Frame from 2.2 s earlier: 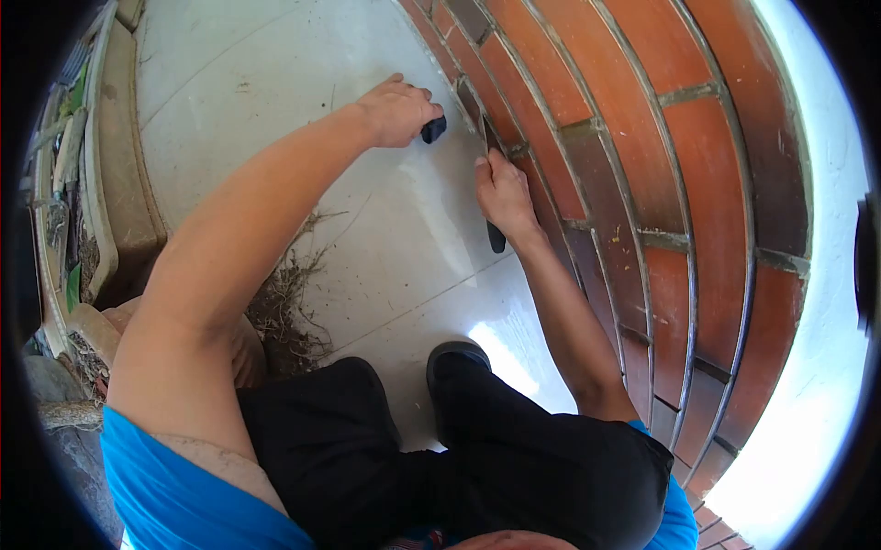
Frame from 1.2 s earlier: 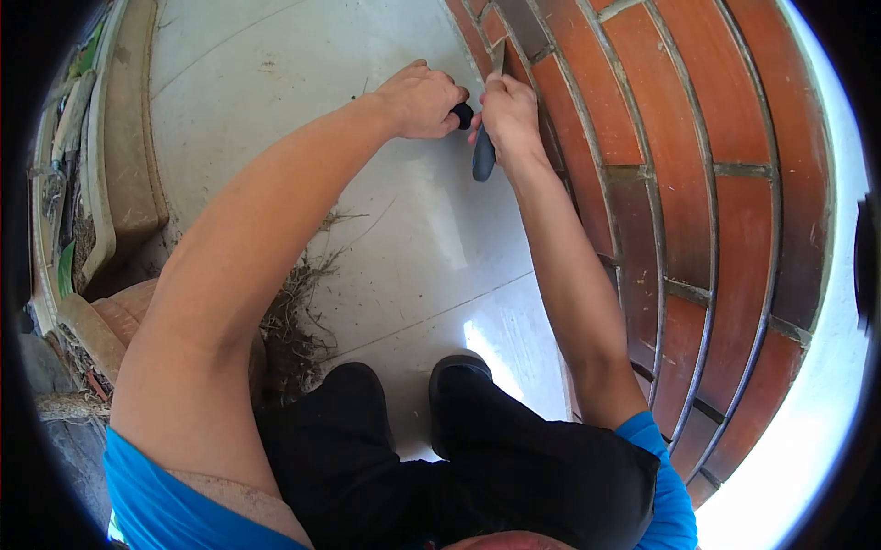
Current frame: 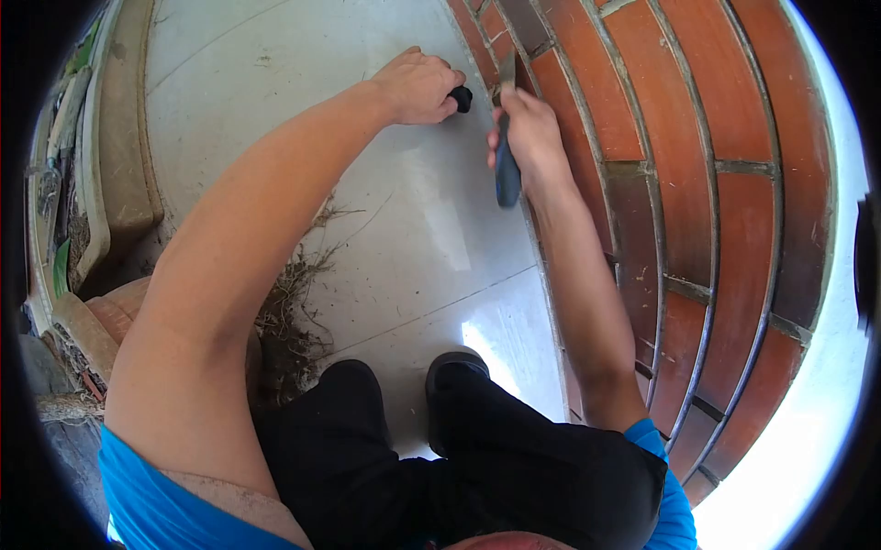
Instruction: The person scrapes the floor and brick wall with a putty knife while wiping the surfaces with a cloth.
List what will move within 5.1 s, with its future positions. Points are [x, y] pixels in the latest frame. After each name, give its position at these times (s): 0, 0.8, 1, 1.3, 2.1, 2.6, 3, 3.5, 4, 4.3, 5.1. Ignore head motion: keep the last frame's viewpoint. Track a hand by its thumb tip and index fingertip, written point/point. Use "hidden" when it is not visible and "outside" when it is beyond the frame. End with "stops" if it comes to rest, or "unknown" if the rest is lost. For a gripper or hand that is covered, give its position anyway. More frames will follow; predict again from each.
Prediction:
putty knife with dark blue handle: [505, 121] [488, 133] [490, 138] [467, 82] [453, 50] [506, 212] [496, 267] [503, 256] [504, 265] [517, 298] [522, 228]
black cloth: [460, 99] [450, 74] [443, 74] [436, 54] [408, 48] [453, 65] [500, 148] [453, 30] [460, 43] [497, 124] [425, 89]
left hand: [445, 102]/[445, 92] [429, 78]/[447, 59] [422, 79]/[437, 61] [420, 58]/[431, 39] [391, 55]/[404, 34] [435, 72]/[455, 54] [479, 157]/[505, 149] [441, 38]/[453, 26] [450, 47]/[452, 41] [479, 139]/[481, 127] [406, 88]/[421, 75]
right hand: [504, 86]/[495, 109] [491, 155]/[491, 123] [497, 159]/[498, 128] [466, 97]/[471, 81] [459, 63]/[462, 54] [508, 242]/[512, 204] [494, 299]/[500, 259] [501, 287]/[509, 247] [504, 301]/[510, 260] [516, 324]/[516, 280] [525, 268]/[526, 229]

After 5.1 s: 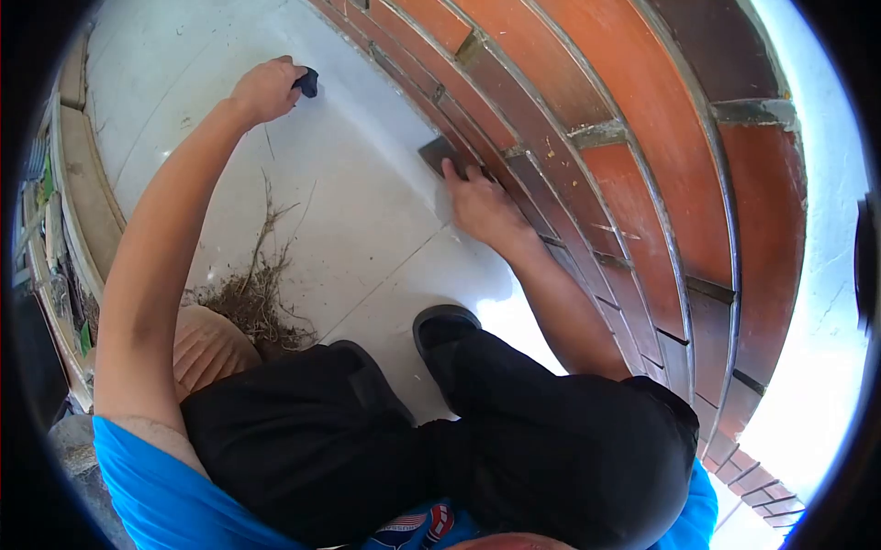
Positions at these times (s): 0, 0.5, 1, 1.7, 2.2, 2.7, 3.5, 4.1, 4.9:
putty knife with dark blue handle: [447, 162] [445, 164] [454, 186] [418, 134] [406, 124] [343, 54] [318, 33] [454, 209] [496, 259]
black cloth: [307, 82] [327, 76] [302, 81] [298, 82] [288, 84] [295, 71] [254, 65] [372, 110] [304, 10]
left hand: [288, 90]/[300, 73] [305, 86]/[321, 63] [282, 97]/[297, 71] [282, 96]/[294, 74] [269, 101]/[282, 78] [282, 87]/[290, 62] [244, 82]/[250, 58] [351, 129]/[370, 109] [289, 17]/[295, 11]
right hand: [465, 200]/[453, 162] [452, 196]/[447, 157] [464, 211]/[453, 173] [426, 156]/[419, 127] [421, 148]/[414, 119] [355, 67]/[351, 51] [325, 45]/[327, 30] [463, 244]/[454, 196] [499, 289]/[497, 250]

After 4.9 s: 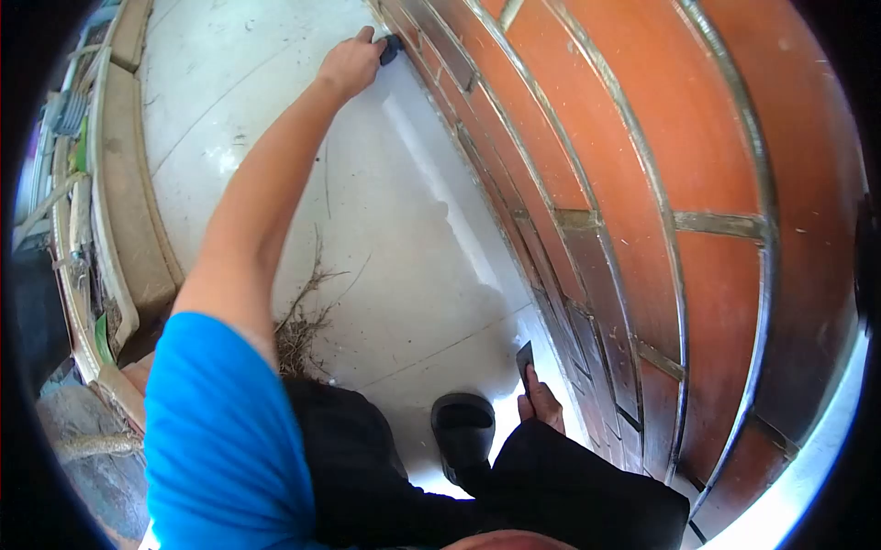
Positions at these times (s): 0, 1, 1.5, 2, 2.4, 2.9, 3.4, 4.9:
putty knife with dark blue handle: [527, 373] [537, 394] [538, 405] [554, 404] [508, 378] [464, 378] [518, 397] hidden
black cloth: [390, 48] [491, 236] [449, 203] [485, 256] [236, 117] [191, 146] [282, 169] [314, 105]
left hand: [372, 53]/[380, 46] [467, 250]/[482, 248] [421, 229]/[440, 219] [450, 268]/[469, 268] [215, 142]/[231, 121] [172, 173]/[187, 152] [263, 161]/[268, 157] [340, 99]/[348, 86]
right hand: [522, 399]/[530, 366] [524, 411]/[542, 382] [525, 423]/[544, 398] [539, 422]/[562, 395] [503, 398]/[499, 367] [465, 405]/[454, 373] [524, 436]/[515, 382] unknown

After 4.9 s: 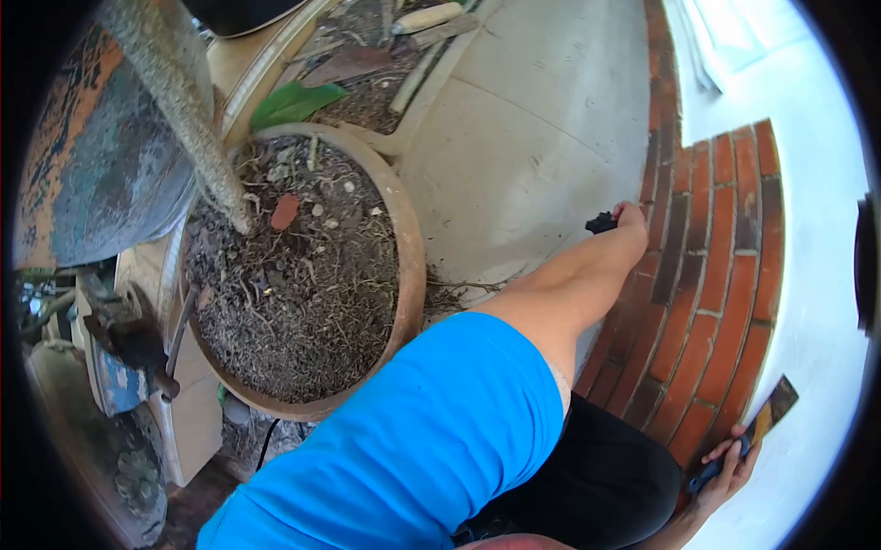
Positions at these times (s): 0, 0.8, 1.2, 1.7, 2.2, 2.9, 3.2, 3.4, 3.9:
putty knife with dark blue handle: [750, 433] [751, 443] [742, 449] [755, 415] [771, 348] [757, 349] [755, 340] stops
black cloth: [602, 223] [600, 181] [590, 135] [669, 66] [621, 109] [603, 93] [592, 125] [626, 94] [718, 71]
left hand: [619, 242]/[621, 237] [588, 187]/[598, 184] [583, 137]/[590, 130] [663, 63]/[669, 62] [607, 105]/[618, 109] [597, 97]/[601, 88] [582, 111]/[579, 112] [608, 72]/[608, 80] [700, 49]/[698, 60]
right hand: [739, 443]/[745, 428] [739, 451]/[738, 439] [726, 450]/[728, 443] [746, 412]/[759, 389] [761, 350]/[771, 351] [745, 346]/[756, 350] [750, 332]/[759, 354] [748, 340]/[758, 355] [754, 348]/[766, 342]

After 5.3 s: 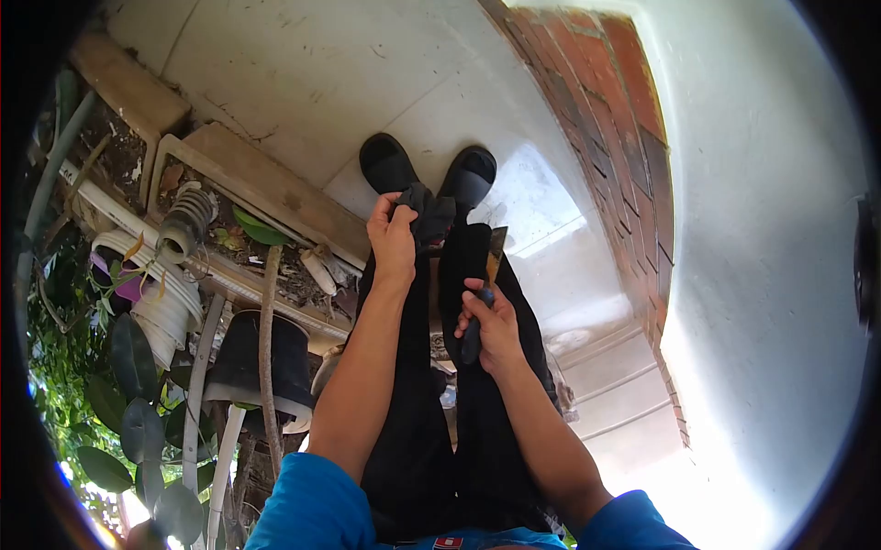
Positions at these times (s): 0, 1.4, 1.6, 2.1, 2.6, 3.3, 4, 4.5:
putty knife with dark blue handle: [485, 293] [502, 264] [509, 267] [483, 110] [435, 59] [536, 118] [520, 81] [521, 86]
black cloth: [428, 216] [441, 210] [426, 207] [377, 87] [320, 5] [386, 38] [410, 56] [455, 46]
left hand: [409, 208]/[411, 198] [423, 208]/[425, 202] [406, 211]/[406, 203] [356, 84]/[361, 78] outside [379, 28]/[384, 24] [407, 46]/[411, 43] [455, 46]/[457, 37]
right hand: [464, 295]/[466, 283] [481, 280]/[484, 255] [493, 290]/[491, 261] [477, 137]/[471, 106] [434, 77]/[431, 53] [539, 141]/[540, 115] [521, 100]/[523, 75] [526, 109]/[526, 85]

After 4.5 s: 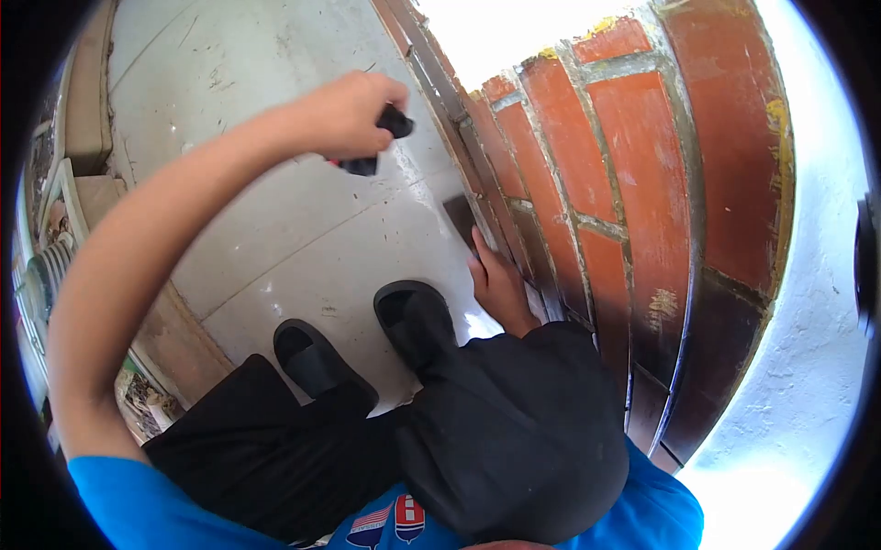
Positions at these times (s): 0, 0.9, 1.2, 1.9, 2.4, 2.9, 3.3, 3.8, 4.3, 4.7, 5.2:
putty knife with dark blue handle: [467, 228] [501, 291] [455, 200] [434, 229] [410, 207] [406, 190] [407, 96] [399, 99] [433, 196] [430, 132] [418, 89]
black cloth: [377, 139] [452, 204] [341, 77] [278, 98] [284, 105] [292, 107] [315, 115] [314, 123] [274, 50] [317, 120] [303, 127]
left hand: [376, 139]/[384, 126] [436, 220]/[447, 211] [317, 84]/[332, 79] [251, 106]/[262, 98] [261, 116]/[274, 101] [269, 113]/[293, 90] [292, 119]/[319, 98] [290, 130]/[317, 108] [270, 42]/[277, 26] [314, 116]/[323, 98] [297, 127]/[306, 111]
right hand: [470, 264]/[475, 228] [501, 330]/[505, 298] [458, 232]/[451, 197] [447, 272]/[434, 226] [425, 247]/[409, 201] [420, 229]/[405, 186] [408, 132]/[405, 100] [402, 129]/[401, 97] [426, 219]/[443, 174] [415, 142]/[423, 116] [405, 83]/[406, 61]

